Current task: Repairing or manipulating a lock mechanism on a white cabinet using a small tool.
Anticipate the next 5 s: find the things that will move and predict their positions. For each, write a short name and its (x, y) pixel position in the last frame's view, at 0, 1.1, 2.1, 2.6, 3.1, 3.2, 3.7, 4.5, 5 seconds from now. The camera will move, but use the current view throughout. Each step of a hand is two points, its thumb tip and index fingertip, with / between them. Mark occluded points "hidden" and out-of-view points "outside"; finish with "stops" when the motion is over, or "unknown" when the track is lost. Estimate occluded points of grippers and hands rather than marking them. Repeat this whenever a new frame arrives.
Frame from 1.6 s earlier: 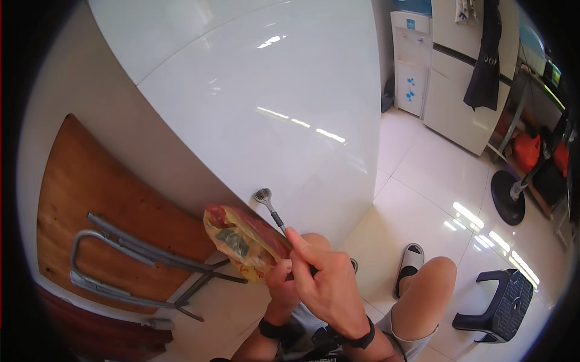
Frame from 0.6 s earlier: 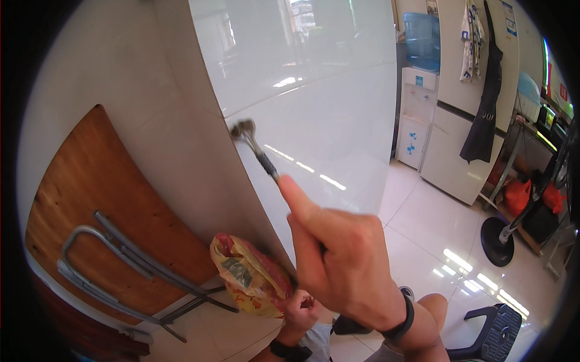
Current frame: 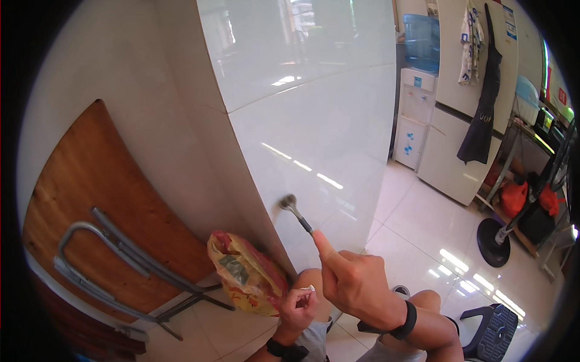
metal ratchet wrench with black grip: (304, 224) (338, 252) (311, 247) (327, 244) (342, 229) (341, 231) (335, 235) (335, 238) (338, 232)
small white chalk-like piece: (308, 290) (275, 201) (304, 266) (314, 286) (313, 286) (314, 285) (310, 284) stops
left hand: (314, 294)/(310, 293) (283, 204)/(279, 198) (329, 288)/(326, 284) (319, 294)/(316, 291) (320, 292)/(313, 289) (321, 291)/(314, 288) (320, 291)/(313, 289) (308, 293)/(301, 290) (316, 291)/(309, 288)
right hand: (332, 264)/(320, 237) (360, 280)/(351, 262) (340, 278)/(330, 252) (336, 284)/(337, 256) (347, 271)/(351, 242) (342, 276)/(347, 245) (336, 275)/(343, 250) stops

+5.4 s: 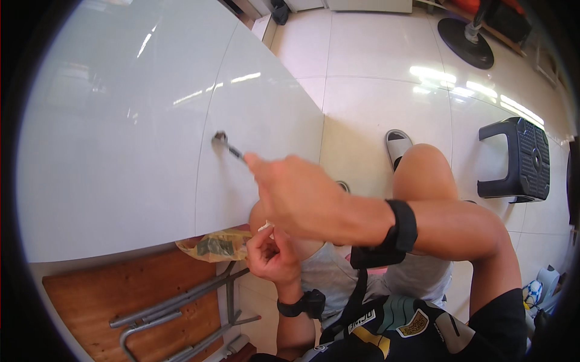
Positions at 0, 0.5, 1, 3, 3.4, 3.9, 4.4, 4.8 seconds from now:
metal ratchet wrench with black grip: (235, 152) (233, 201) (238, 157) (249, 90) (251, 66) (255, 41) (260, 68) (252, 103)
right hand: (267, 206)/(260, 175) (269, 228)/(259, 199) (267, 211)/(268, 190) (269, 130)/(273, 127) (269, 89)/(269, 86) (273, 66)/(271, 64) (276, 88)/(276, 87) (280, 123)/(279, 123)

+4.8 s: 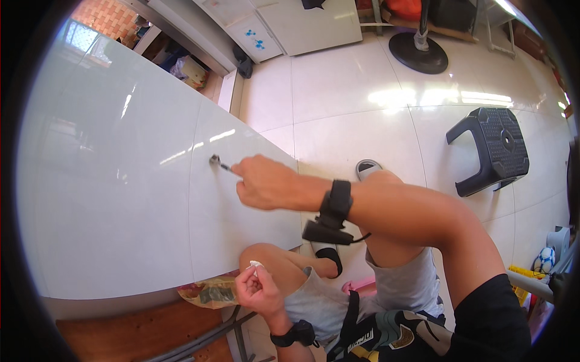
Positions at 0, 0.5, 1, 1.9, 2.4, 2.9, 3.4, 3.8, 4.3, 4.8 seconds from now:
metal ratchet wrench with black grip: (225, 167) (228, 183) (239, 166) (257, 127) (217, 199) (219, 205) (225, 258) (225, 247) (230, 270) (229, 256)
small white chalk-like piece: (256, 264) (253, 259) (227, 223) hidden hidden (223, 280) (228, 277) (227, 282) (229, 282) (232, 282)
left hand: (257, 268)/(253, 268) (254, 262)/(252, 263) (228, 226)/(225, 227) (219, 129)/(217, 131) (218, 234)/(218, 235) (228, 282)/(226, 284) (232, 280)/(228, 281) (233, 283)/(228, 285) stops
right hand: (250, 181)/(250, 180) (256, 196)/(251, 193) (264, 181)/(263, 180) (266, 151)/(271, 152) (243, 226)/(245, 211) (251, 249)/(246, 213) (260, 290)/(250, 268) (268, 285)/(253, 259) (280, 296)/(272, 284) (264, 288)/(257, 272)

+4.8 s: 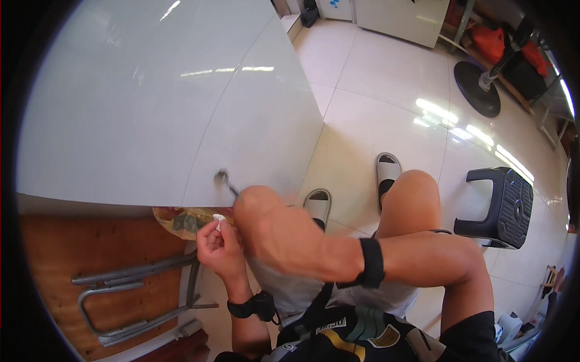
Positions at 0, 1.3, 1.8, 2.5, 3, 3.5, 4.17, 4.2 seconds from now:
metal ratchet wrench with black grip: (232, 189) (268, 111) (277, 88) (318, 59) (267, 104) (294, 85) (291, 87) (298, 82)
small white chalk-like piece: (218, 218) (223, 190) (240, 123) hidden hidden (311, 171) hidden hidden
left hand: (222, 222)/(217, 221) (229, 195)/(221, 193) (244, 129)/(237, 127) (291, 45)/(285, 48) (338, 155)/(330, 148) (315, 173)/(311, 169) (327, 187)/(325, 180) (326, 189)/(325, 181)
right hand: (257, 239)/(256, 219) (276, 147)/(286, 138) (291, 112)/(293, 117) (315, 77)/(316, 80) (281, 135)/(285, 138) (303, 104)/(308, 109) (292, 108)/(301, 116) (298, 105)/(306, 113)

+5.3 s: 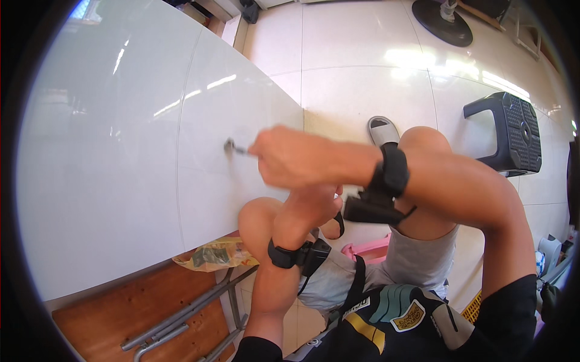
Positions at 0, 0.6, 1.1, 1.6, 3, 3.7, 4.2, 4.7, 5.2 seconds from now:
metal ratchet wrench with black grip: (241, 150) (243, 173) (246, 180) (242, 173) (242, 212) (243, 190) (246, 148) (268, 69) (305, 43)
left hand: (339, 196)/(337, 189) (341, 210)/(339, 206) (342, 212)/(342, 211) (344, 214)/(343, 215) (352, 222)/(352, 210) (352, 220)/(349, 211) (328, 203)/(325, 198) (239, 131)/(231, 129) (241, 71)/(237, 73)
right hand: (274, 157)/(276, 160) (278, 174)/(279, 179) (276, 183)/(283, 186) (275, 176)/(280, 179) (272, 212)/(270, 212) (273, 184)/(267, 181) (273, 143)/(263, 140) (295, 91)/(288, 90) (314, 66)/(322, 66)

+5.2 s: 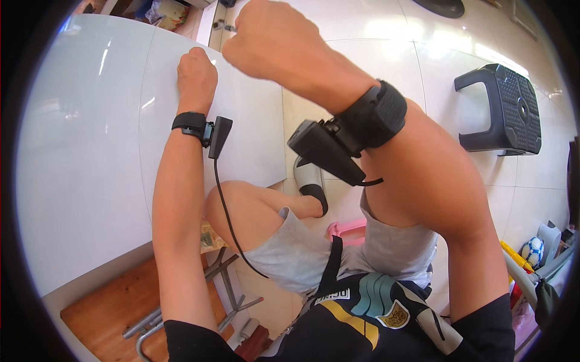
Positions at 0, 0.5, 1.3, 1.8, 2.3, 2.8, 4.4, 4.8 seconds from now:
metal ratchet wrench with black grip: (229, 28) (234, 27) (221, 37) (216, 62) (218, 65) (224, 66) hidden (199, 108)
small white chalk-like piece: (213, 62) hidden hidden hidden (205, 122) (212, 121) hidden (194, 151)
left hand: (203, 61)/(202, 62) (205, 120)/(202, 116) (191, 127)/(189, 124) (233, 107)/(225, 110) (207, 125)/(205, 129) (215, 125)/(211, 129) (226, 140)/(224, 141) (198, 159)/(195, 160)
right hand: (240, 48)/(253, 46) (245, 32)/(249, 36) (240, 37)/(248, 41) (236, 64)/(242, 59) (233, 63)/(240, 66) (241, 62)/(243, 67) (221, 93)/(231, 93) (216, 102)/(225, 102)

